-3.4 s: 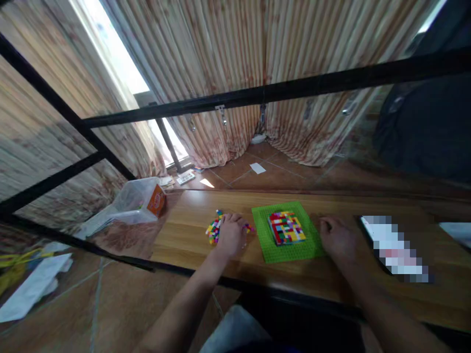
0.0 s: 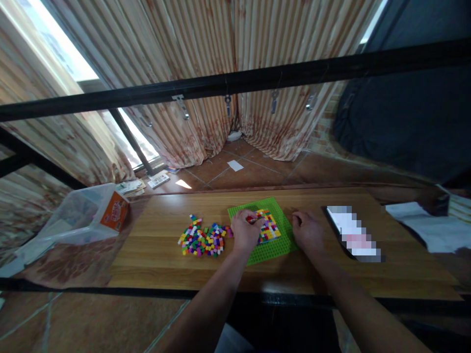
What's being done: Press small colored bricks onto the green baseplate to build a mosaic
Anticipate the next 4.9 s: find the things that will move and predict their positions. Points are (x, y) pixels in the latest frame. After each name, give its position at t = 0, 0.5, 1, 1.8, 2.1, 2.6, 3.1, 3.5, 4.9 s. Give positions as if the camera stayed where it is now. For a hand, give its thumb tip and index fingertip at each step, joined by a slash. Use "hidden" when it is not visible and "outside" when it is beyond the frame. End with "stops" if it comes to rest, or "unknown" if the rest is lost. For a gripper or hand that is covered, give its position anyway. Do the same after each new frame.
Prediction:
left hand: (262, 221)/(257, 221) (264, 222)/(260, 221) (224, 237)/(227, 233) (225, 236)/(227, 236) (221, 234)/(225, 233) (244, 228)/(248, 228) (263, 222)/(264, 225) (263, 223)/(264, 227) unknown

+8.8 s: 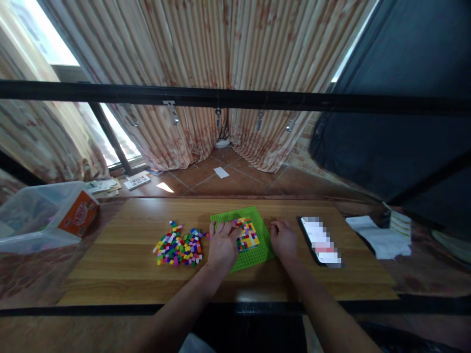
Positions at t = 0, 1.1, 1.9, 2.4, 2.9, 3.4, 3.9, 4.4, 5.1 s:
small pale brick: hidden hidden hidden hidden (150, 261) (164, 258) (176, 249) (187, 243) (202, 235)
left hand: (234, 237)/(243, 232) (240, 243)/(244, 230) (158, 274)/(163, 266) (164, 267)/(164, 259) (154, 261)/(158, 256) (167, 257)/(165, 257) (183, 253)/(183, 253) (186, 247)/(191, 244) (206, 238)/(209, 238)

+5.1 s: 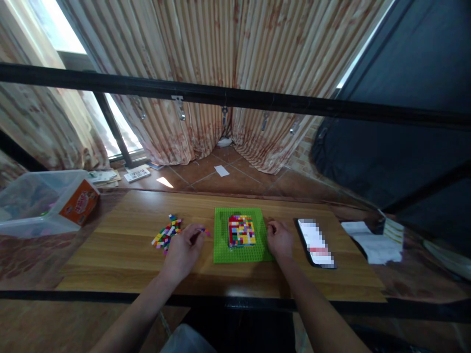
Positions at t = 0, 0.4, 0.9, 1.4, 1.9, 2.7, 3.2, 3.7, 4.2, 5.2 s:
small pale brick: (201, 230) (214, 233) (222, 230) (224, 230) hidden hidden hidden hidden hidden hidden
left hand: (205, 233)/(208, 233) (219, 235)/(218, 240) (225, 232)/(224, 232) (223, 235)/(227, 229) (225, 228)/(230, 226) (234, 226)/(237, 224) (232, 227)/(236, 227) (236, 225)/(237, 227) (234, 232)/(237, 228) (233, 233)/(237, 227)

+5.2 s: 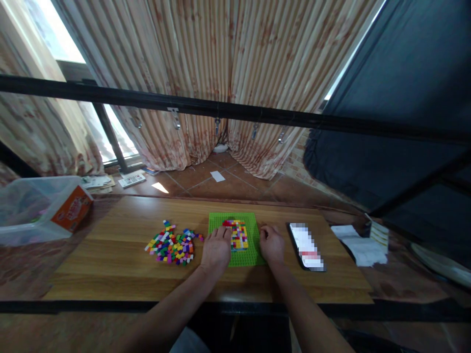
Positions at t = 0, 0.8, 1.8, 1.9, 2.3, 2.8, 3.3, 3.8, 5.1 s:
left hand: (227, 238)/(230, 232) (225, 242)/(233, 227) (225, 240)/(229, 229) (225, 241)/(229, 230) (222, 250)/(226, 235) (179, 254)/(185, 244) (180, 234)/(189, 230) (182, 234)/(186, 233) (201, 243)/(204, 250)

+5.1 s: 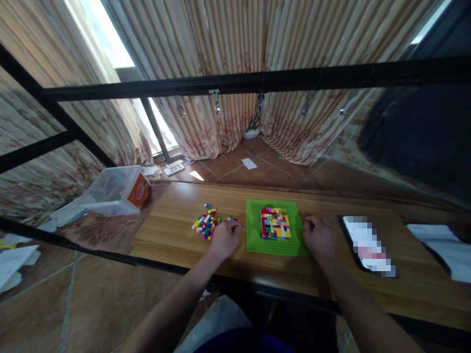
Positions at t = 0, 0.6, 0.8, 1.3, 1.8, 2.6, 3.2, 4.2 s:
small blue brick: (236, 227) (236, 224) (236, 223) (236, 221) (256, 223) (266, 222) hidden hidden
left hand: (240, 226)/(243, 233) (237, 226)/(234, 226) (236, 224)/(234, 227) (234, 224)/(231, 224) (257, 227)/(261, 223) (265, 225)/(269, 221) stops

